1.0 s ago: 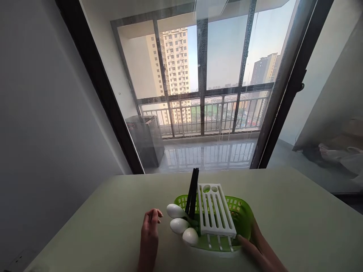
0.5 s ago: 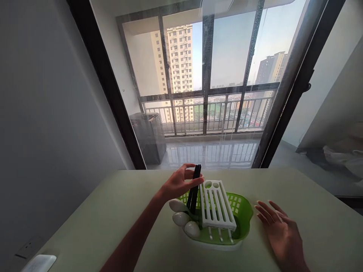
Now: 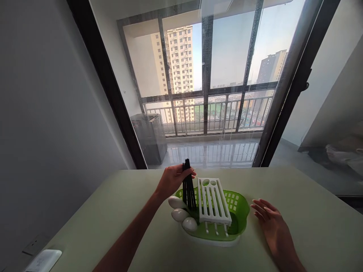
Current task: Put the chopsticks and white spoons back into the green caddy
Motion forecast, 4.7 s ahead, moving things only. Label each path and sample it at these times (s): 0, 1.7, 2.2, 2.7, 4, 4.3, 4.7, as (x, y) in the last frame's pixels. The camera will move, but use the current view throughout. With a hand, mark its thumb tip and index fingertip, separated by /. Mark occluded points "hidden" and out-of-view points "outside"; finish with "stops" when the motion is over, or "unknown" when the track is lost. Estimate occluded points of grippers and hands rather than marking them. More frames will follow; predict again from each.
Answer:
bunch of black chopsticks: (189, 190) outside outside stops
bunch of white spoons: (182, 215) (182, 215) (182, 215) (182, 215) (183, 206) (182, 189) (156, 200)
left hand: (195, 170)/(195, 174) (130, 238)/(121, 243) (147, 218)/(144, 202) (198, 252)/(190, 196) (187, 189)/(182, 196) (182, 166)/(179, 178) (158, 167)/(151, 185)

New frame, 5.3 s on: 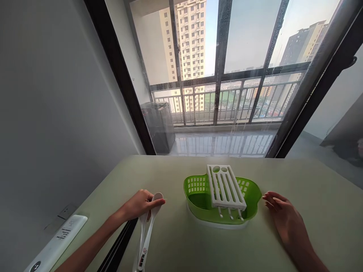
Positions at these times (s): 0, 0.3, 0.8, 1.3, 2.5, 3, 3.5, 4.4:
green caddy with white rack: (222, 198) (222, 198) (222, 198) (222, 198) (162, 172) (155, 172) stops
bunch of white spoons: (147, 230) (149, 233) (151, 236) (149, 239) (150, 233) stops
left hand: (166, 202)/(148, 210) (168, 204)/(148, 208) (171, 207)/(156, 215) (175, 202)/(166, 201) (162, 167)/(165, 158) (205, 209)/(209, 202) (241, 237)/(232, 247) (235, 248)/(228, 247)

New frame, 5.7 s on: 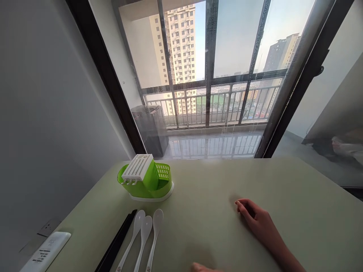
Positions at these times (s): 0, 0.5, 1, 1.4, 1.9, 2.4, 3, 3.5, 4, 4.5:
bunch of black chopsticks: (116, 243) (116, 243) (114, 247) (113, 251) (115, 247) (114, 246) (113, 248) (109, 246) (103, 238) (157, 236)

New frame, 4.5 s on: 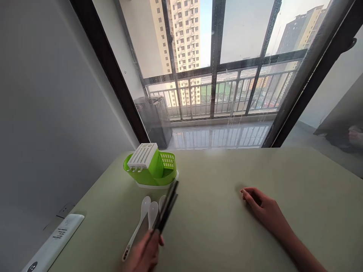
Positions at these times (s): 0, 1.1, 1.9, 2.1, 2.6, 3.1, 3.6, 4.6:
bunch of black chopsticks: (162, 219) (202, 229) (201, 234) stops
bunch of white spoons: (145, 218) (145, 218) (145, 218) (151, 224) (153, 222) (152, 222) (154, 220) (225, 226)
left hand: (156, 229)/(163, 248) (190, 249)/(192, 232) (153, 224)/(134, 214) (157, 222)/(137, 211) (155, 225)/(143, 209) (152, 226)/(141, 217) (152, 228)/(150, 221) (218, 239)/(220, 226)

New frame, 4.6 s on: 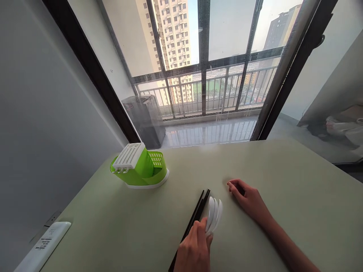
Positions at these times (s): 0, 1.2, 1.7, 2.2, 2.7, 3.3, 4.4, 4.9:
green caddy with white rack: (139, 167) (139, 167) (139, 167) (139, 167) (141, 167) (207, 159) (217, 162) (217, 162)
bunch of white spoons: (212, 221) (231, 230) (237, 233) (235, 231) stops
left hand: (206, 234)/(209, 221) (213, 240)/(229, 224) (226, 241)/(239, 230) (225, 249)/(223, 225) (136, 163)/(132, 154) (217, 161)/(214, 149) (181, 194)/(172, 203) (184, 207)/(177, 214)
right hand: (230, 185)/(229, 189) (230, 183)/(228, 187) (229, 184)/(228, 187) (229, 183)/(228, 187) (229, 183)/(227, 186) (230, 184)/(229, 189) (235, 192)/(243, 199) (233, 192)/(241, 198)

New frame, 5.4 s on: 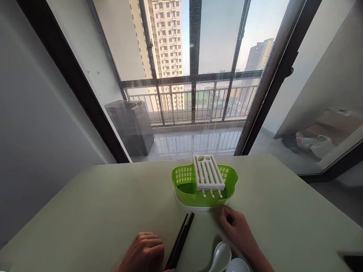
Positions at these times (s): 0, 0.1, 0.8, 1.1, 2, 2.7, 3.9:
bunch of black chopsticks: (179, 244) (179, 244) (179, 244) (179, 244) (179, 245) (181, 252) (181, 252)
pair of black chopsticks: hidden hidden hidden hidden (175, 242) (167, 230) (161, 230)
left hand: (172, 269)/(155, 270) outside/(155, 270) (172, 271)/(156, 267) (172, 271)/(157, 268) (165, 259)/(156, 266) (157, 234)/(159, 233) (144, 231)/(149, 237)

